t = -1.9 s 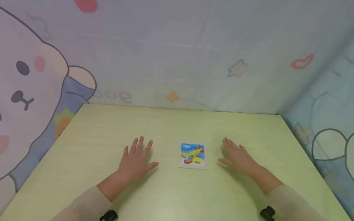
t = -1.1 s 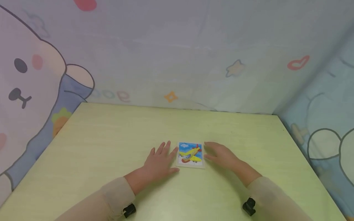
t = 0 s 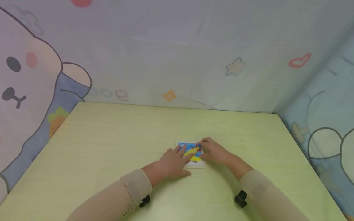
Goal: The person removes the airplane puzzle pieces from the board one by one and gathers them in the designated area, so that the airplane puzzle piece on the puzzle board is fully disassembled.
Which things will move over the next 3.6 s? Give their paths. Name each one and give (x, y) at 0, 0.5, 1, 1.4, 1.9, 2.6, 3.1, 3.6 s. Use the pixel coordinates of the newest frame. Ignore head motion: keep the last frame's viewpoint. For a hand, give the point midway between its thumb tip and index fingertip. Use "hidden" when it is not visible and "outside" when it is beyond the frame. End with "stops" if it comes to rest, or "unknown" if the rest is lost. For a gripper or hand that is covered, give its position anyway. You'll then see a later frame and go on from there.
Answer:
puzzle piece with red airplane tail: (198, 147) (198, 147) (198, 147) (198, 147) (198, 148) (199, 146) (205, 146) (219, 147)
right hand: (196, 147) (196, 147) (197, 146) (196, 146) (197, 146) (198, 141) (205, 141) (217, 141)

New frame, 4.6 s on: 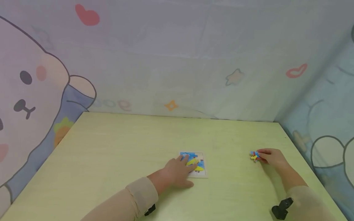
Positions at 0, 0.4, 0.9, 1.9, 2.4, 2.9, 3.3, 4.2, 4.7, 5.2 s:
puzzle piece with red airplane tail: (254, 155) (259, 156) (263, 156) stops
right hand: (252, 150) (256, 152) (259, 151) (259, 150) (259, 149) (255, 151) (249, 148) (209, 150) (197, 153) (196, 154)

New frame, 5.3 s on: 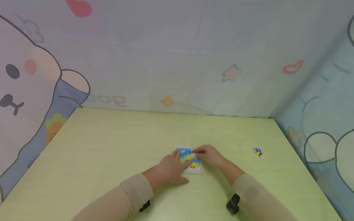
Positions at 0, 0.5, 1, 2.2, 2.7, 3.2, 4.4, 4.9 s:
blue puzzle piece with yellow tip: (188, 152) (189, 152) (189, 151) (189, 151) (194, 151) (201, 150) (224, 150) (234, 150)
right hand: (192, 150) (192, 150) (192, 149) (192, 147) (197, 147) (204, 147) (225, 146) (233, 146)

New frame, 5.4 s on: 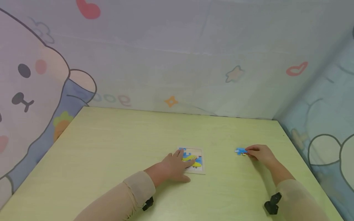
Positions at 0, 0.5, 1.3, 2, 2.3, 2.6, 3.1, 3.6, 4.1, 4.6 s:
right hand: (241, 148) (245, 148) (238, 143) (206, 143) (196, 144) (189, 145) (186, 148) (186, 149) (186, 148) (183, 146)

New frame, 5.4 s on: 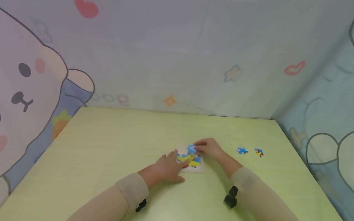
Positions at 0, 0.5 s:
blue puzzle piece with white cloud: (192, 149) (199, 149)

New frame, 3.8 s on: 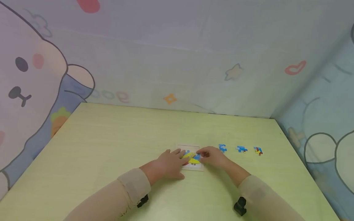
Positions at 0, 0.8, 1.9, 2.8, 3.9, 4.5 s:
blue and yellow wing puzzle piece: (197, 157) (197, 158) (199, 156) (211, 157) (235, 160) (252, 162)
left hand: (185, 164) (188, 168) (188, 168) stops
right hand: (195, 153) (196, 152) (199, 149) (209, 150) (233, 153) (248, 155)

